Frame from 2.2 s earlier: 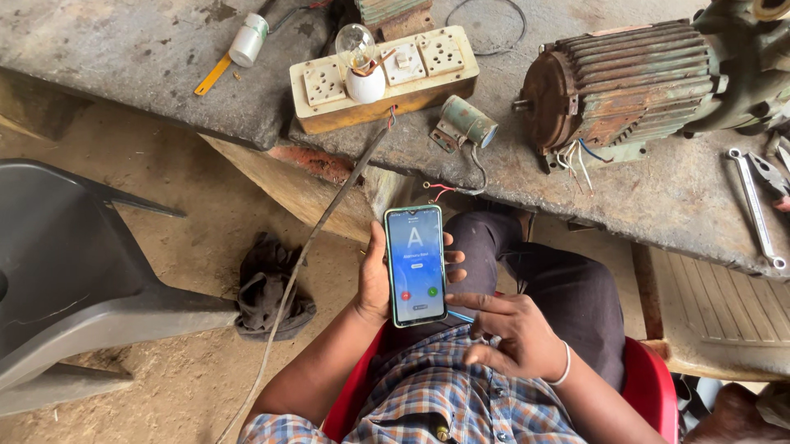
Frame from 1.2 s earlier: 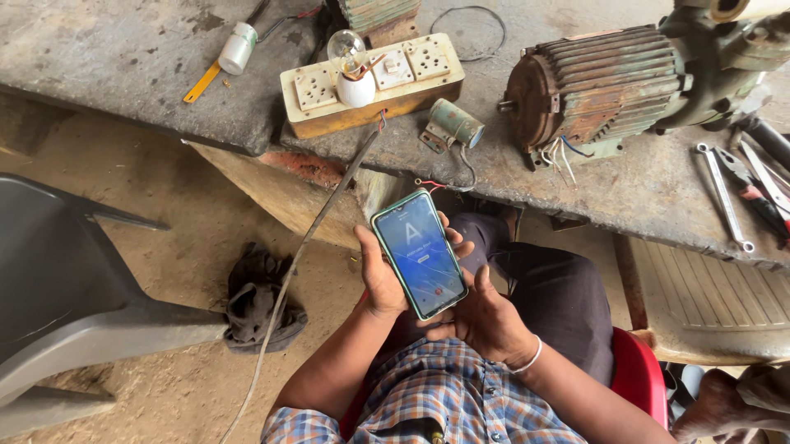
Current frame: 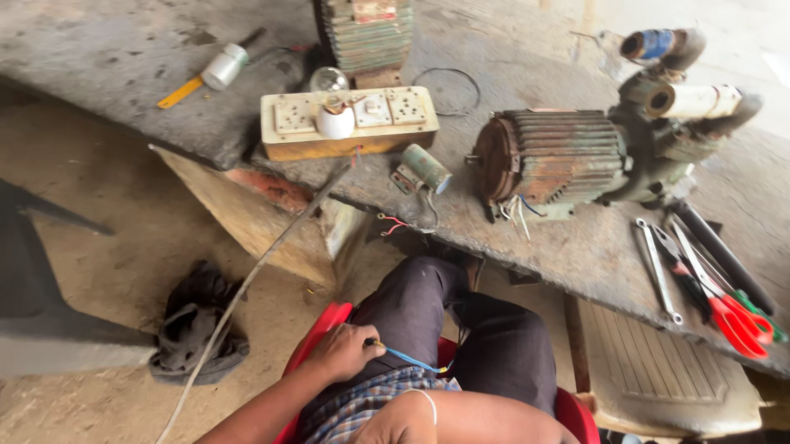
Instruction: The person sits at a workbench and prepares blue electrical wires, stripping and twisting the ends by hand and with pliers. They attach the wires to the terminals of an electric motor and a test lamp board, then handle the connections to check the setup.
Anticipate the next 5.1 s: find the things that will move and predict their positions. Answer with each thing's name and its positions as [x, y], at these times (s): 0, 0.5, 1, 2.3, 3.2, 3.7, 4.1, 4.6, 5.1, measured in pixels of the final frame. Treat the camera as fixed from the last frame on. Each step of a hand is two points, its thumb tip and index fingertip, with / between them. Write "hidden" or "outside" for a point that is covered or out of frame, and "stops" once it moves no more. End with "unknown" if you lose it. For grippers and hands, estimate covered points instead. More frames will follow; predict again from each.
blue test wire with yellow tape: [407, 358] [404, 336] [381, 333] [329, 374] [294, 252] [292, 226] [291, 228] [289, 239] [280, 237]
left hand: [380, 348]/[374, 340] [381, 305]/[362, 285] [339, 278]/[331, 273] [242, 265]/[244, 267] [236, 92]/[246, 91] [252, 84]/[256, 82] [263, 90]/[270, 88] [284, 109]/[280, 113] [259, 89]/[259, 96]
right hand: outside/[410, 443] [458, 354]/[441, 352] [497, 302]/[481, 303] [499, 338]/[482, 325] [518, 275]/[535, 277] [508, 275]/[523, 273] [505, 277]/[519, 276] [501, 280]/[517, 279] [487, 281]/[502, 278]

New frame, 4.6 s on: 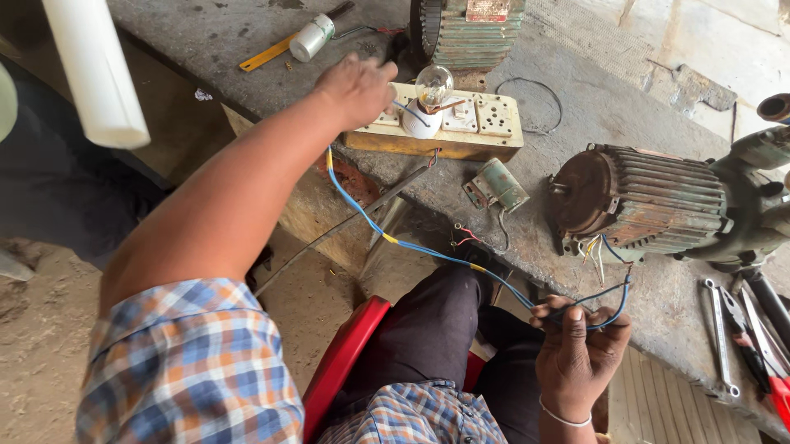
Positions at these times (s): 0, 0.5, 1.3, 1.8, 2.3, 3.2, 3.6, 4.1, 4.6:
blue test wire with yellow tape: [389, 238] [386, 236] [391, 242] [354, 218] [348, 254] [303, 237] [299, 234] [298, 237] [309, 241]
left hand: [383, 105]/[377, 106] [367, 82]/[363, 89] [376, 105]/[372, 104] [449, 241]/[447, 224] [485, 326]/[482, 315] [420, 252]/[419, 245] [422, 251]/[420, 246] [423, 257]/[419, 254] [421, 273]/[415, 273]
right hand: [576, 313]/[592, 315] [565, 312]/[580, 312] [565, 319]/[582, 320] [549, 320]/[566, 322] [482, 332]/[499, 330] [458, 293]/[441, 291] [457, 286]/[440, 282] [457, 290]/[439, 287] [460, 297]/[443, 289]

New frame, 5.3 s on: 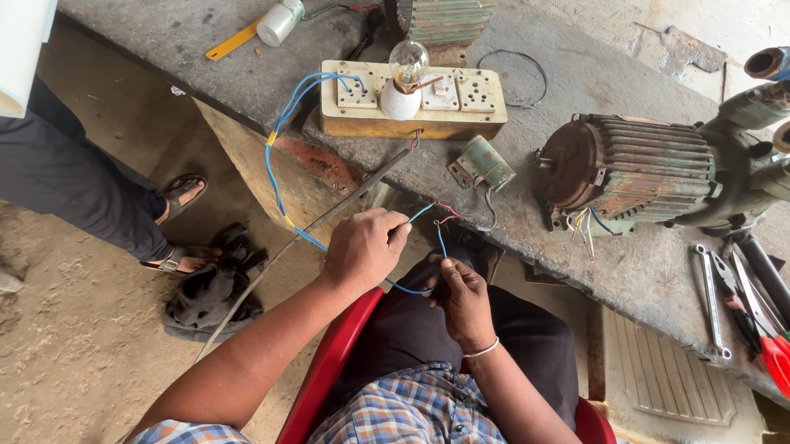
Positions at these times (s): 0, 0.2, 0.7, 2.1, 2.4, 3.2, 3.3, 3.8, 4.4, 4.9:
blue test wire with yellow tape: [289, 222] [290, 222] [287, 224] [297, 230] [304, 233] [307, 234] [308, 235] [304, 238] [307, 237] [310, 235]
left hand: [408, 223]/[404, 221] [407, 223]/[403, 221] [407, 224]/[403, 222] [420, 231]/[413, 234] [425, 239]/[418, 240] [426, 266]/[418, 265] [426, 265]/[417, 265] [423, 261]/[415, 262] [423, 258]/[414, 260] [408, 248]/[409, 250]
right hand: [448, 261]/[431, 260] [447, 261]/[430, 260] [445, 270]/[429, 270] [463, 267]/[445, 265] [464, 276]/[447, 274] [460, 278]/[440, 275] [460, 279]/[441, 275] [462, 280]/[445, 278] [463, 276]/[447, 274] [471, 281]/[456, 280]

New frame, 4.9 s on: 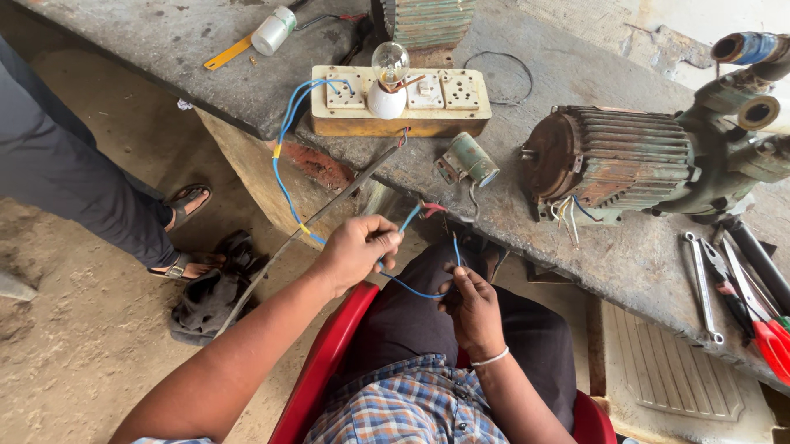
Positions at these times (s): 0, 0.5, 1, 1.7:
blue test wire with yellow tape: [304, 228] [319, 223] [324, 226] [344, 224]
left hand: [397, 237]/[398, 240] [413, 270]/[413, 263] [443, 294]/[440, 286] [455, 174]/[444, 176]
right hand: [461, 270]/[447, 270] [472, 284]/[458, 279] [461, 286]/[447, 281] [517, 310]/[504, 308]

